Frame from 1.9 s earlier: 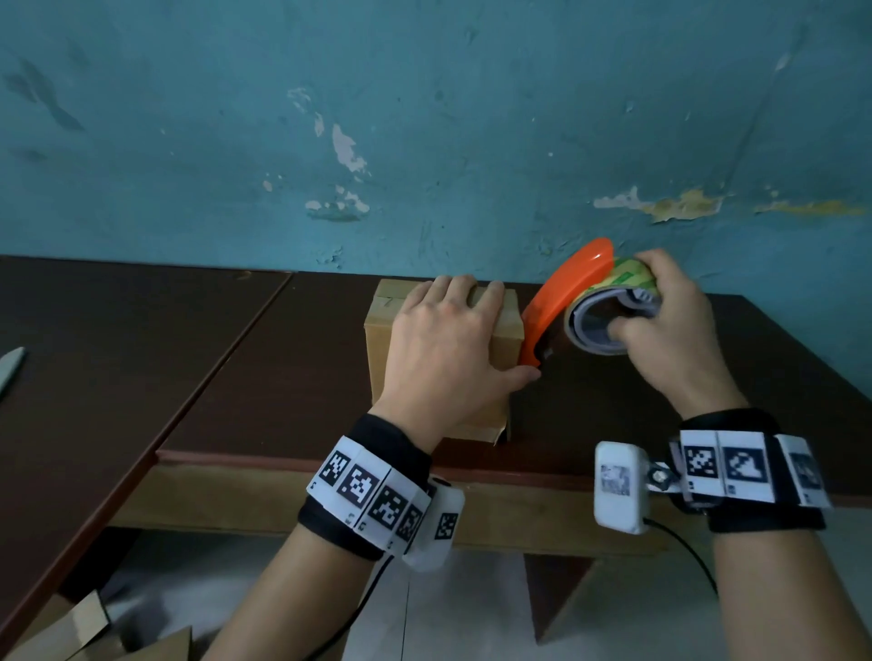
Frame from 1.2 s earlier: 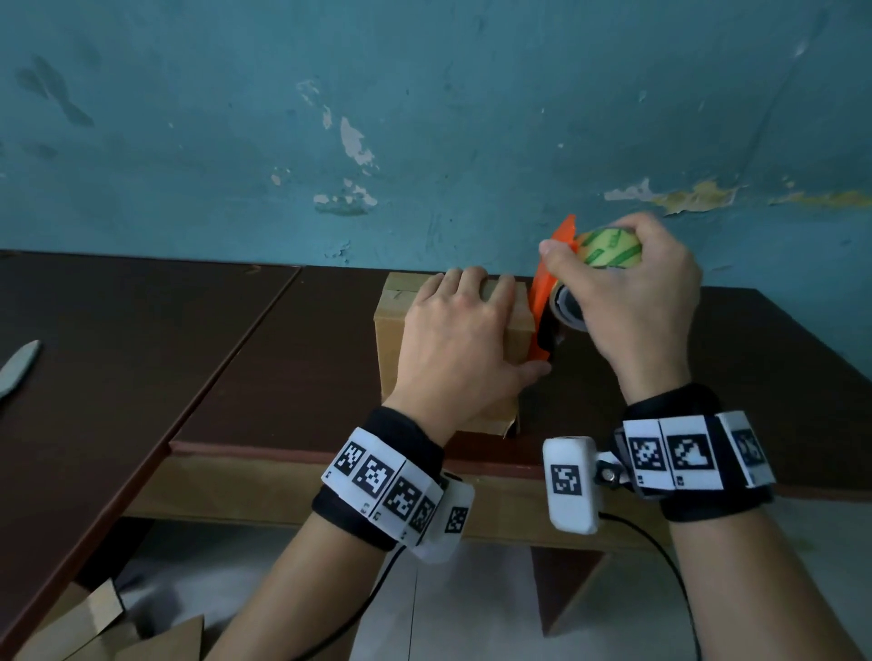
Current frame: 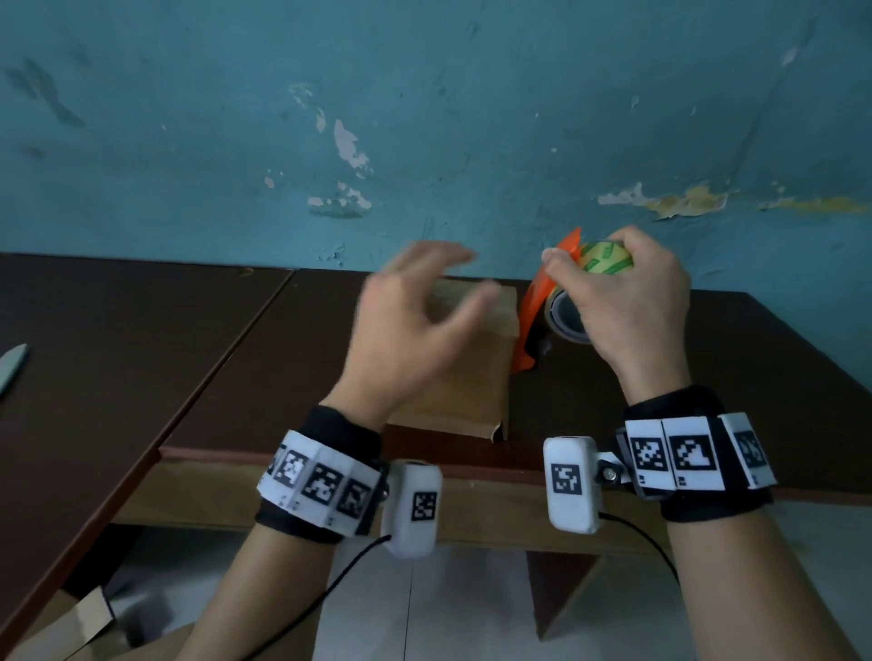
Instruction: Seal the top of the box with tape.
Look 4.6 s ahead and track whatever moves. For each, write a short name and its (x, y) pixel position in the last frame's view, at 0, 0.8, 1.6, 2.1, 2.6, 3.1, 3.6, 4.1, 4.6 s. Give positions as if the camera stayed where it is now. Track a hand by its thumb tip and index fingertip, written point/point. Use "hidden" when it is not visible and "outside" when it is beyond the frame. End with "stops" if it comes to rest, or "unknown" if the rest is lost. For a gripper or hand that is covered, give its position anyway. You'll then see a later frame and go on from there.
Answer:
orange tape dispenser with green tape roll: (568, 292) (567, 293) (570, 300) (569, 302) (564, 313) (565, 324) (560, 325) (565, 330) (563, 351)
left hand: (492, 286)/(469, 254) (425, 428)/(397, 333) (433, 414)/(402, 332) (445, 243)/(413, 190) (483, 296)/(460, 324) (483, 330)/(465, 318) (487, 323)/(465, 328) stops
right hand: (548, 244)/(583, 267) (546, 247)/(581, 269) (552, 257)/(584, 279) (552, 259)/(584, 280) (540, 269)/(577, 288) (540, 283)/(576, 302) (531, 288)/(568, 300) (547, 287)/(579, 307) (544, 309)/(574, 325)

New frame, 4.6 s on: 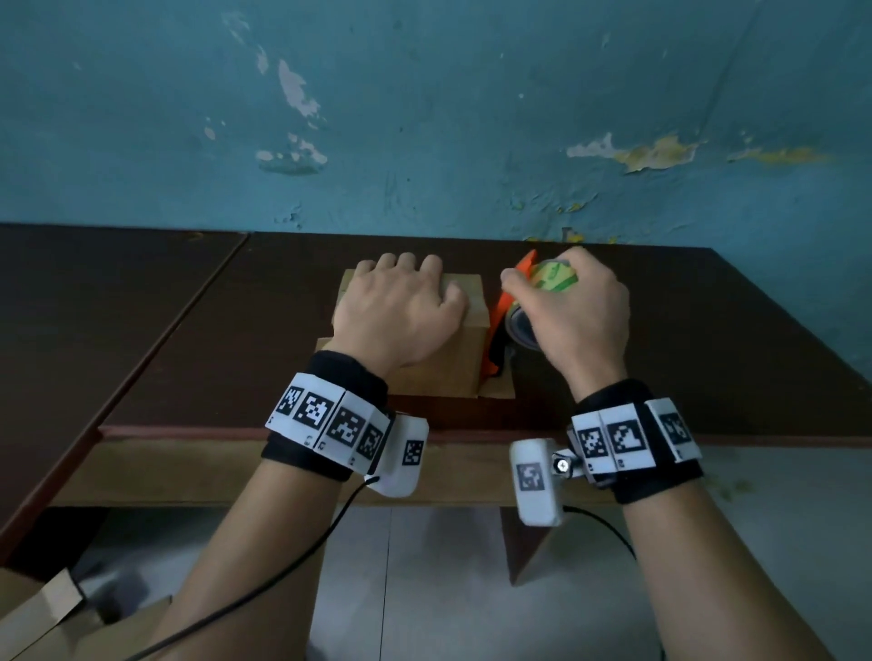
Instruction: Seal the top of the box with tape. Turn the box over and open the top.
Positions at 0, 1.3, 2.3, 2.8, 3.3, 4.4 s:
small brown cardboard box: (416, 335) (414, 334) (388, 318) (416, 329) (416, 328) (421, 296)
orange tape dispenser with green tape roll: (527, 308) (573, 303) stops
left hand: (451, 281)/(429, 291) (436, 283)/(427, 284) (313, 235)/(347, 264) (376, 277)/(393, 298) (369, 283)/(384, 259) (356, 243)/(387, 250)
right hand: (507, 264)/(539, 280) (464, 309)/(466, 317) (501, 248)/(472, 258) (455, 282)/(445, 289) (475, 277)/(448, 295) (483, 273)/(465, 244)

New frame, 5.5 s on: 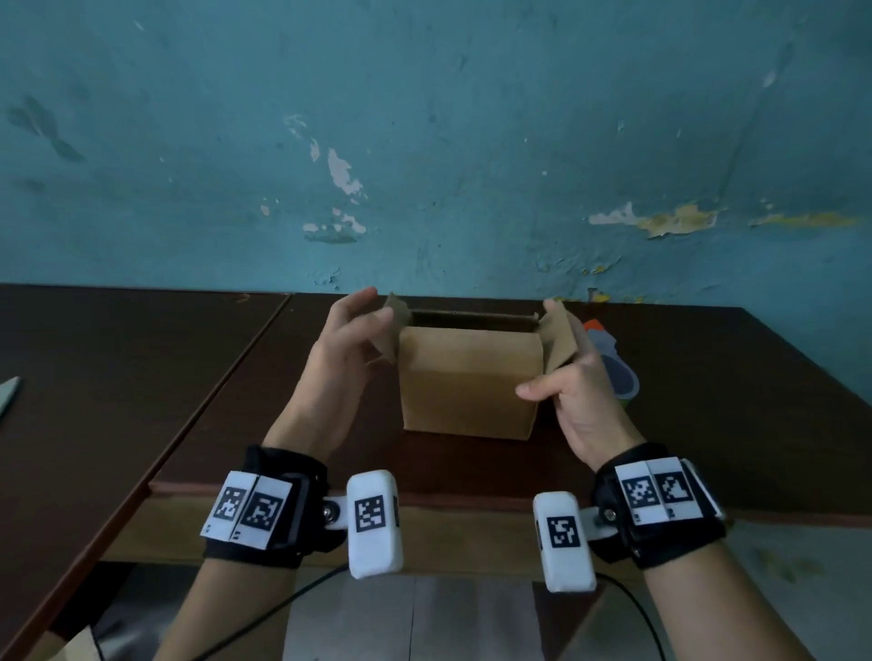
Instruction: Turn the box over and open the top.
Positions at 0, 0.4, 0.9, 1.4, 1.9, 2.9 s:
small brown cardboard box: (469, 373) (455, 380) (459, 381) (456, 376) (456, 374) (443, 393)
left hand: (388, 320)/(380, 290) (400, 308)/(403, 329) (399, 305)/(403, 346) (392, 339)/(416, 320) (395, 340)/(381, 281) (333, 296)/(384, 324)
right hand: (516, 390)/(530, 316) (500, 399)/(515, 320) (503, 398)/(517, 324) (501, 402)/(514, 332) (503, 398)/(514, 332) (503, 405)/(502, 338)

